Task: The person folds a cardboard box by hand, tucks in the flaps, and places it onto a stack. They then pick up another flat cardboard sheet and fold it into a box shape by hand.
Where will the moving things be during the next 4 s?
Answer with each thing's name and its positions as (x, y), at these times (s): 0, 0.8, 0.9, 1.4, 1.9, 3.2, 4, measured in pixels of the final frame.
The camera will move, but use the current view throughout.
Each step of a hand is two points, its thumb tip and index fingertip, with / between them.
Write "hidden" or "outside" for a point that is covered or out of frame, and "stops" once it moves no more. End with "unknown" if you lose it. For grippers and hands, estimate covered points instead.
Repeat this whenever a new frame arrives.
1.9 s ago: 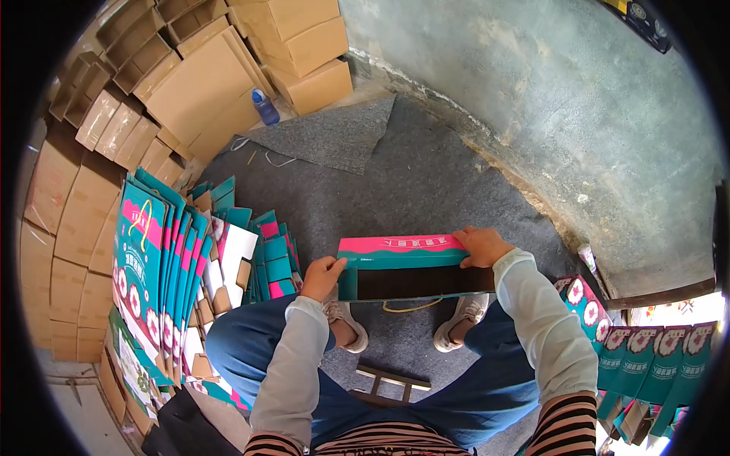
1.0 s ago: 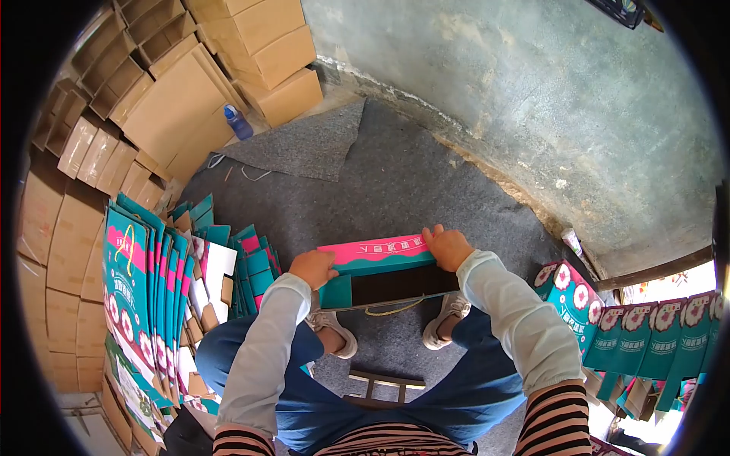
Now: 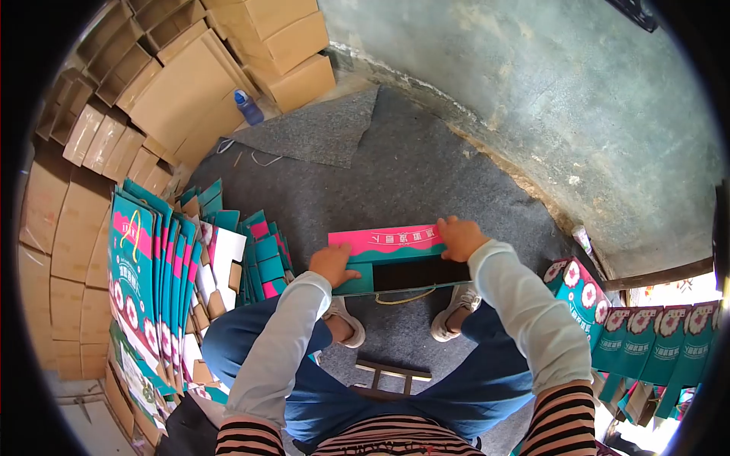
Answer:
teal and pink cardboard gift box: (397, 262) (404, 261) (404, 260) (408, 259) (496, 218) (605, 309) (606, 349)
left hand: (357, 277)/(344, 255) (356, 277)/(344, 253) (357, 277)/(344, 254) (331, 241)/(321, 249) (421, 187)/(408, 177) (511, 283)/(514, 269) (371, 388)/(366, 355)
right hand: (447, 241)/(444, 224) (464, 275)/(476, 259) (463, 274)/(477, 259) (472, 238)/(477, 241) (543, 200)/(539, 207) (570, 306)/(590, 289) (518, 270)/(521, 240)

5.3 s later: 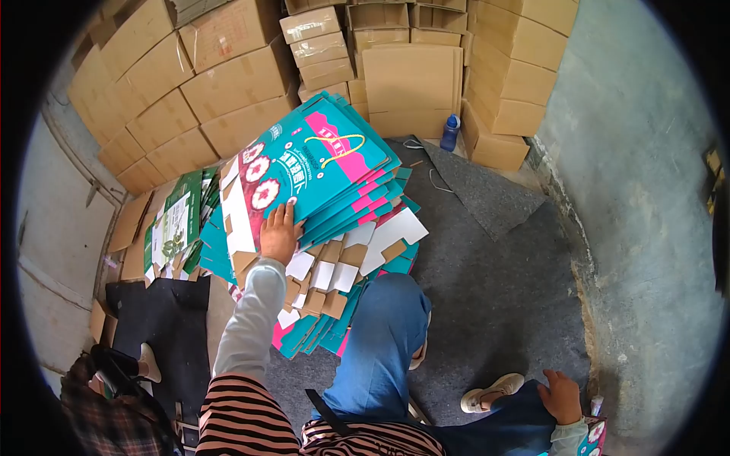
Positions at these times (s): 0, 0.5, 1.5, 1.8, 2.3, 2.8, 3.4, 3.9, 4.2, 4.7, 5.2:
teal and pink cardboard gift box: (294, 177) (302, 176) (505, 142) (569, 259) (541, 297) (529, 315) (560, 372) (561, 352) (556, 350) (545, 340) (545, 351)
left hand: (301, 224)/(289, 202) (292, 227)/(285, 209) (379, 166)/(388, 193) (481, 220)/(492, 232) (469, 270)/(478, 278) (458, 279)/(467, 284) (491, 375)/(482, 361) (546, 397)/(544, 358) (546, 370)/(549, 351) (515, 341)/(512, 332) (479, 374)/(505, 356)
right hand: (540, 389)/(547, 374) (541, 391)/(548, 376) (549, 398)/(557, 385) (607, 365)/(608, 357) (582, 373)/(585, 366) (585, 381)/(578, 376) (584, 366)/(579, 361) (572, 348)/(574, 343) (569, 349)/(574, 337) (569, 349)/(572, 336) (590, 337)/(591, 327)

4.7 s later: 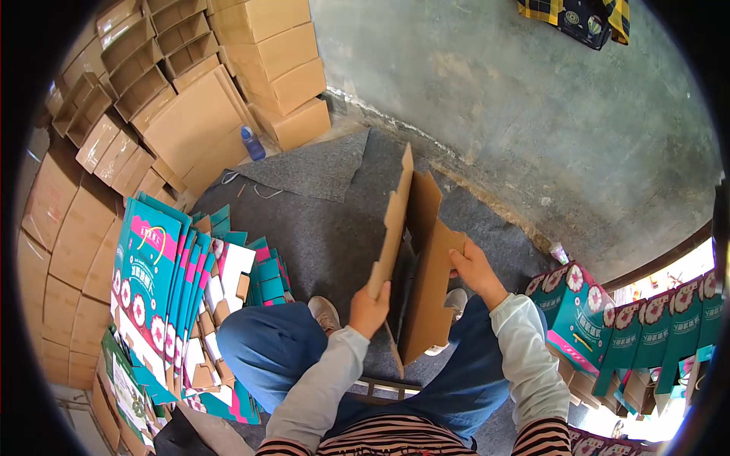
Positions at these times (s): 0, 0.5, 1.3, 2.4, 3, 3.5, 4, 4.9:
teal and pink cardboard gift box: (416, 262) (414, 276) (396, 266) (411, 292) (415, 297) (415, 285) (418, 285) (403, 263)
left hand: (387, 284)/(383, 276) (367, 340)/(371, 312) (388, 337)/(392, 301) (403, 359)/(402, 335) (397, 352)/(403, 336) (412, 355)/(404, 323) (428, 365)/(423, 343) (376, 314)/(378, 298)
right hand: (451, 250)/(446, 236) (463, 223)/(459, 213) (422, 214)/(427, 205) (448, 241)/(454, 230) (446, 394)/(440, 372) (422, 319)/(432, 298) (437, 227)/(421, 218) (466, 242)/(472, 238)

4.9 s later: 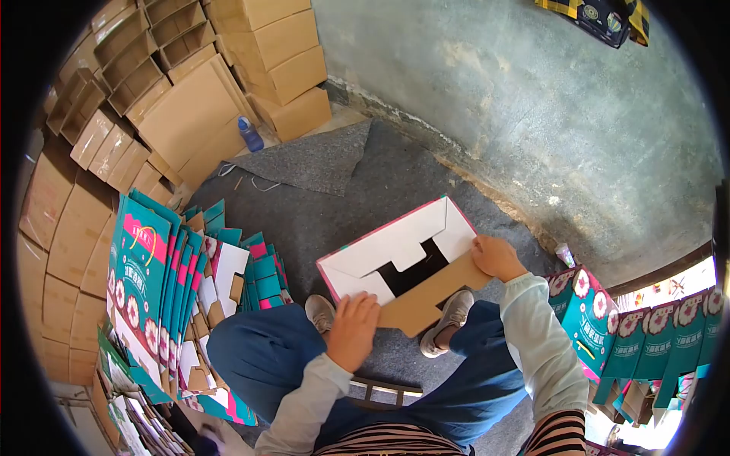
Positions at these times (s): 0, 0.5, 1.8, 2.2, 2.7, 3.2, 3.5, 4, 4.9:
teal and pink cardboard gift box: (405, 268) (389, 254) (391, 252) (393, 252) (386, 258) stops
left hand: (375, 323)/(377, 306) (366, 291)/(348, 269) (383, 303)/(369, 279) (384, 304)/(370, 278) (334, 297)/(307, 273) (248, 298)/(209, 272) (176, 320)/(145, 309) (122, 370)/(108, 370) (120, 405)/(109, 402)
right hand: (473, 246)/(479, 241) (456, 243)/(457, 222) (428, 277)/(419, 252) (429, 272)/(425, 251) (447, 239)/(459, 212) stops

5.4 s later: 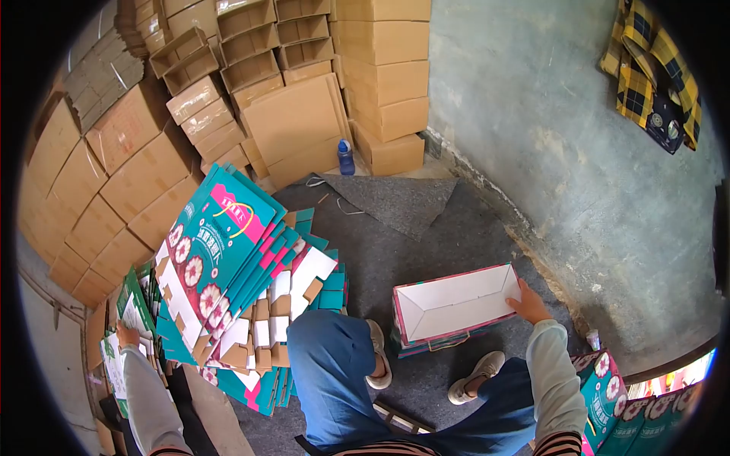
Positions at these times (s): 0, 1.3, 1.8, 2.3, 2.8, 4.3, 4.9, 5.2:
teal and pink cardboard gift box: (456, 307) (458, 309) (463, 264) (466, 300) (458, 318) (459, 326) (457, 335) (457, 333)
left hand: (128, 330)/(117, 317) (389, 290)/(405, 300) (379, 281)/(393, 275) (381, 298)/(393, 299) (387, 305)/(397, 307) (410, 321)/(395, 316) (415, 321)/(396, 319) (411, 320)/(394, 310)
right hand: (509, 301)/(522, 280) (526, 270)/(511, 284) (548, 274)/(528, 280) (523, 308)/(511, 312) (513, 314)/(504, 318) (513, 312)/(523, 294) (499, 327)/(509, 313) (495, 328)/(497, 309)

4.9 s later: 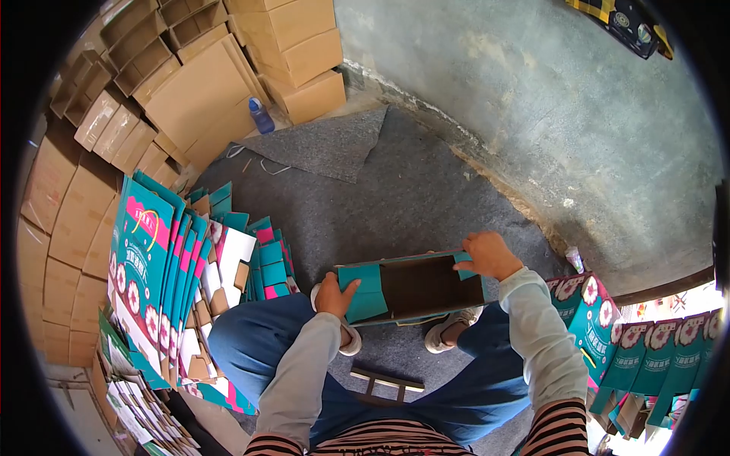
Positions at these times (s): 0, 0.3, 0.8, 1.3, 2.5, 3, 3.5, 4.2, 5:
teal and pink cardboard gift box: (411, 288) (411, 286) (422, 279) (413, 262) (405, 266) stops
left hand: (359, 281)/(339, 283) (354, 281)/(334, 273) (364, 258)/(359, 255) (370, 310)/(372, 289) (353, 286)/(326, 257) (358, 298)/(352, 273) (377, 273)/(358, 251) (362, 282)/(361, 239) (373, 296)/(377, 259)
right hand: (460, 270)/(469, 251) (455, 272)/(454, 249) (413, 321)/(418, 303) (449, 260)/(449, 256) (434, 246)/(419, 237) (458, 300)/(465, 271) (448, 295)/(455, 275) (448, 276)/(457, 260) (440, 307)/(451, 274)

